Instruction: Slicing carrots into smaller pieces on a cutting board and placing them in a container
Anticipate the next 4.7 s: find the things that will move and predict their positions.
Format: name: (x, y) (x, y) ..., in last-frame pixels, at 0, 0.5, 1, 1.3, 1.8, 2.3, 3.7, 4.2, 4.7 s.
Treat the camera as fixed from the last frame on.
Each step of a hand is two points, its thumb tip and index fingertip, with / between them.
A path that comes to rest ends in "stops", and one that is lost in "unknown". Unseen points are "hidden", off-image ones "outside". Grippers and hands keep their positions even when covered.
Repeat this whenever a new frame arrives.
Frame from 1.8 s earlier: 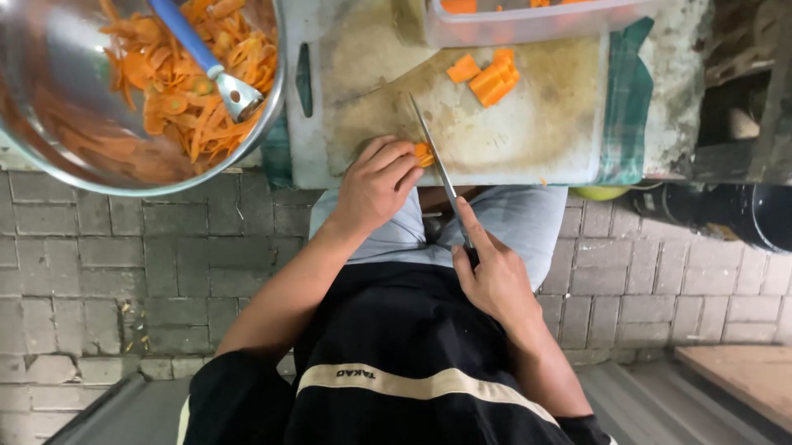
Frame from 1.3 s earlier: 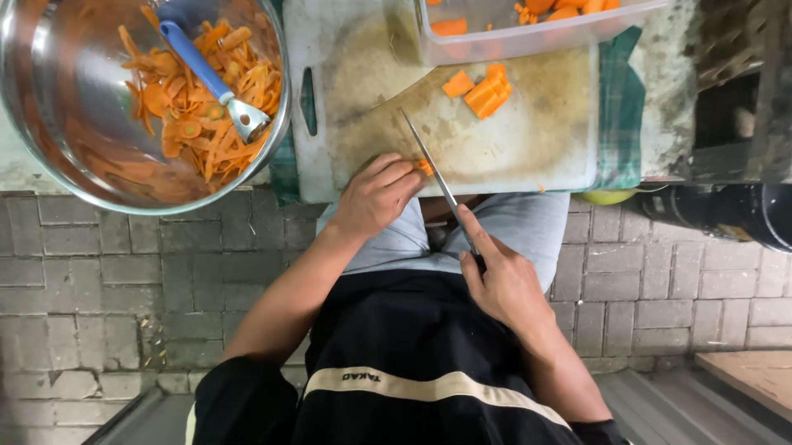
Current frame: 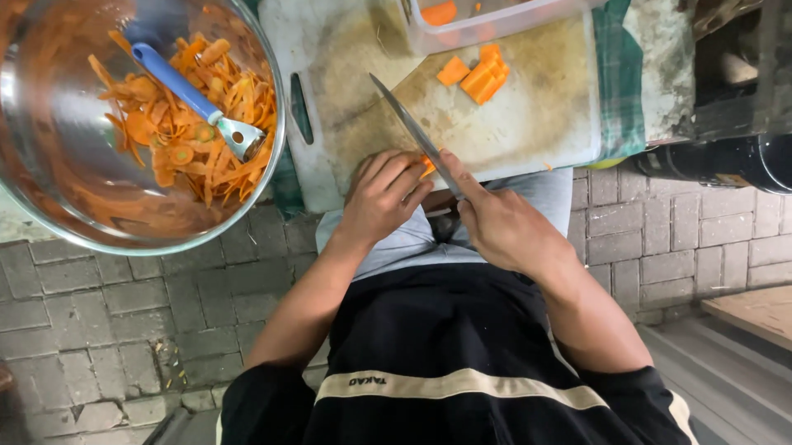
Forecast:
chef's knife with black handle: (433, 156) (414, 135) (421, 144) (414, 137) (414, 133) (404, 122) (417, 124) (458, 155) (485, 159)
left hand: (435, 177)/(427, 169) (429, 173)/(430, 169) (424, 167)/(420, 168) (423, 168)/(421, 170) (421, 168)/(420, 161) (420, 167)/(421, 161) (417, 168)/(417, 163) (434, 194)/(438, 184) (485, 191)/(476, 173)
right hand: (468, 207)/(446, 158) (444, 189)/(427, 139) (455, 204)/(432, 148) (446, 197)/(430, 146) (454, 192)/(431, 139) (439, 177)/(419, 125) (451, 185)/(430, 125) (489, 202)/(512, 188) (515, 206)/(538, 195)

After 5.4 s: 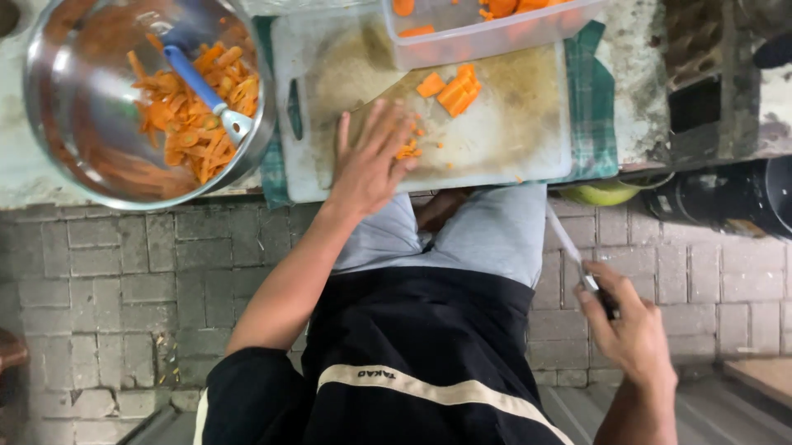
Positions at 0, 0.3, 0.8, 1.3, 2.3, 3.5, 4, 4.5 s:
chef's knife with black handle: (575, 257) (535, 234) (447, 222) (420, 228) (572, 211) (440, 182) (431, 165) (436, 177)
left hand: (416, 160)/(412, 119) (445, 150)/(429, 110) (458, 142)/(445, 109) (410, 143)/(401, 106) outside (414, 173)/(418, 155) stops
right hand: (585, 298)/(589, 269) (547, 275)/(542, 249) (451, 233)/(449, 207) (420, 246)/(420, 212) (557, 262)/(572, 229) (474, 235)/(454, 199) (465, 216)/(446, 178) (474, 231)/(452, 193)

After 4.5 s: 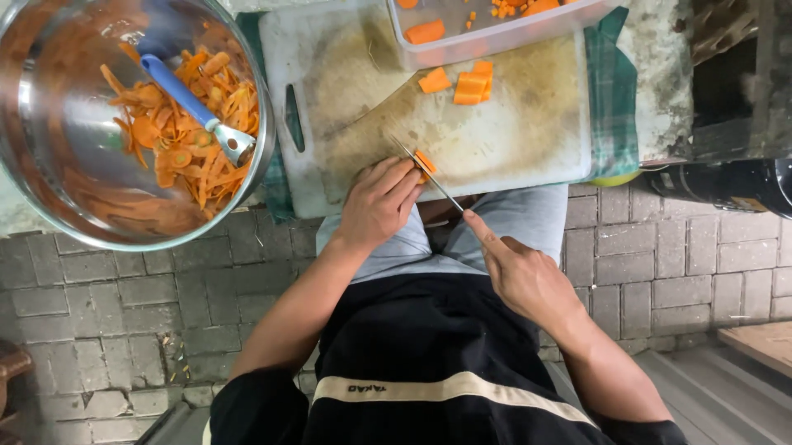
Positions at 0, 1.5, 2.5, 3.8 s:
chef's knife with black handle: (448, 197) (448, 195) (447, 206) (486, 206)
left hand: (423, 187)/(424, 173) (421, 187)/(415, 180) (411, 184)/(411, 182) (430, 176)/(427, 149)
right hand: (489, 253)/(465, 214) (488, 244)/(465, 203) (490, 251)/(465, 213) (503, 263)/(499, 216)

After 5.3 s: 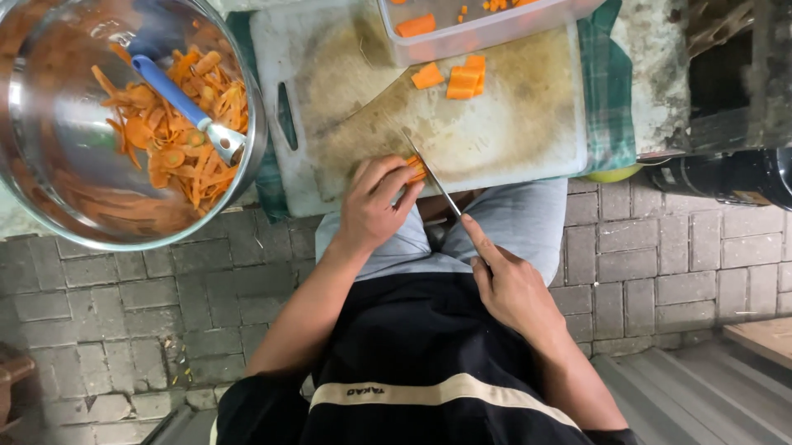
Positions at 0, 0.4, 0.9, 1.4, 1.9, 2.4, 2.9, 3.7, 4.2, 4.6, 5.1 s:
chef's knife with black handle: (449, 201) (443, 192) (435, 190) (421, 172) (416, 171) (399, 153) (392, 144) (428, 160) (437, 186) (532, 232) (448, 214)
carrot piece, cut up: (416, 168) (414, 166) (412, 167) (409, 167) (417, 163) (404, 170) (402, 172) (410, 164) (443, 181) (422, 165) hidden
left hand: (424, 179)/(417, 173) (417, 172)/(415, 178) (416, 173)/(415, 175) (418, 180)/(416, 179) (417, 176)/(414, 175) (410, 179)/(405, 178) (407, 178)/(404, 177) (408, 172)/(403, 175) (466, 221)/(480, 186) (429, 198)/(416, 137) (447, 129)/(408, 92)
right hand: (477, 264)/(464, 217) (475, 258)/(462, 210) (471, 252)/(452, 207) (444, 222)/(425, 174) (449, 224)/(431, 176) (435, 205)/(412, 157) (426, 192)/(402, 142) (447, 207)/(445, 149) (470, 235)/(484, 218) (570, 297)/(565, 260) (468, 235)/(458, 217)

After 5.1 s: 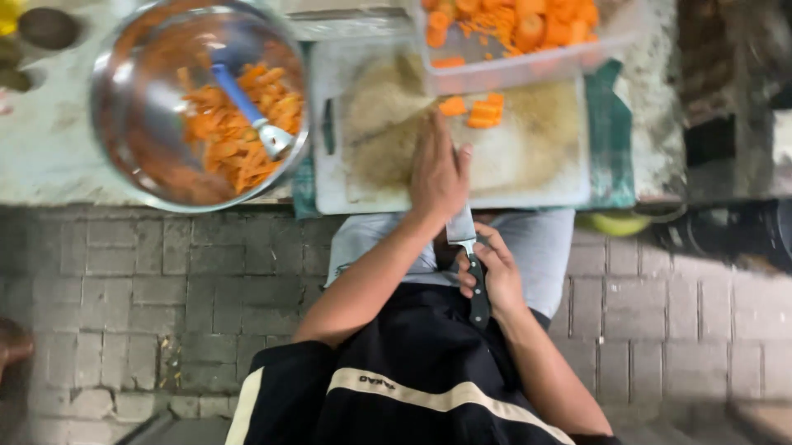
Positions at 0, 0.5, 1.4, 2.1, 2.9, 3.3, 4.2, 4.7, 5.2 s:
chef's knife with black handle: (460, 225) (445, 232) (566, 225) (535, 231) (445, 204) (438, 182) (425, 168) (417, 156) (410, 151)
carrot piece, cut up: hidden hidden hidden (477, 137) (429, 172) (426, 174) (421, 178) (420, 178) (422, 157)
left hand: (468, 148)/(438, 112) (444, 143)/(426, 107) (530, 83)/(535, 95) (472, 152)/(477, 148) (424, 188)/(435, 184) (422, 190)/(429, 186) (421, 194)/(421, 184) (419, 191)/(419, 185) (417, 186)/(420, 179)
right hand: (477, 247)/(470, 229) (447, 249)/(445, 229) (559, 279)/(568, 256) (538, 282)/(541, 258) (468, 258)/(456, 216) (461, 225)/(450, 185) (444, 217)/(433, 171) (434, 197)/(425, 154) (429, 203)/(421, 158)

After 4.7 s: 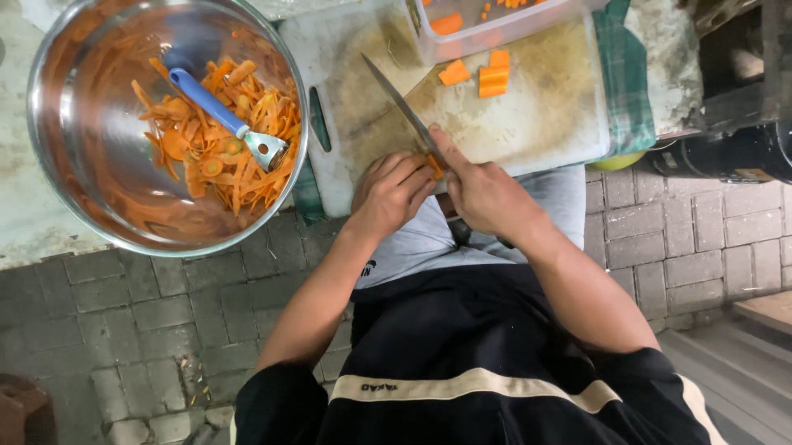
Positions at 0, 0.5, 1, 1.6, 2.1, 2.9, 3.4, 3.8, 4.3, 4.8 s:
chef's knife with black handle: (427, 140) (418, 136) (424, 147) (426, 145) (427, 136) (511, 181) (490, 185) (502, 188) (474, 177) (460, 150)
carrot piece, cut up: (436, 164) (434, 141) (431, 150) (431, 150) (432, 165) (458, 143) (453, 150) stops
left hand: (437, 179)/(435, 171) (435, 174)/(435, 165) (427, 169)/(429, 165) (427, 166)/(425, 163) (429, 168)/(427, 164) (462, 158)/(451, 132) (460, 168)/(453, 135) (451, 172)/(436, 142) (456, 173)/(447, 151) (453, 163)/(448, 155)
right hand: (454, 182)/(435, 136) (450, 189)/(431, 142) (454, 201)/(437, 152) (451, 194)/(432, 144) (442, 172)/(427, 121) (531, 220)/(522, 185) (521, 230)/(502, 195) (527, 231)/(512, 196) (499, 216)/(483, 184) (485, 186)/(470, 158)

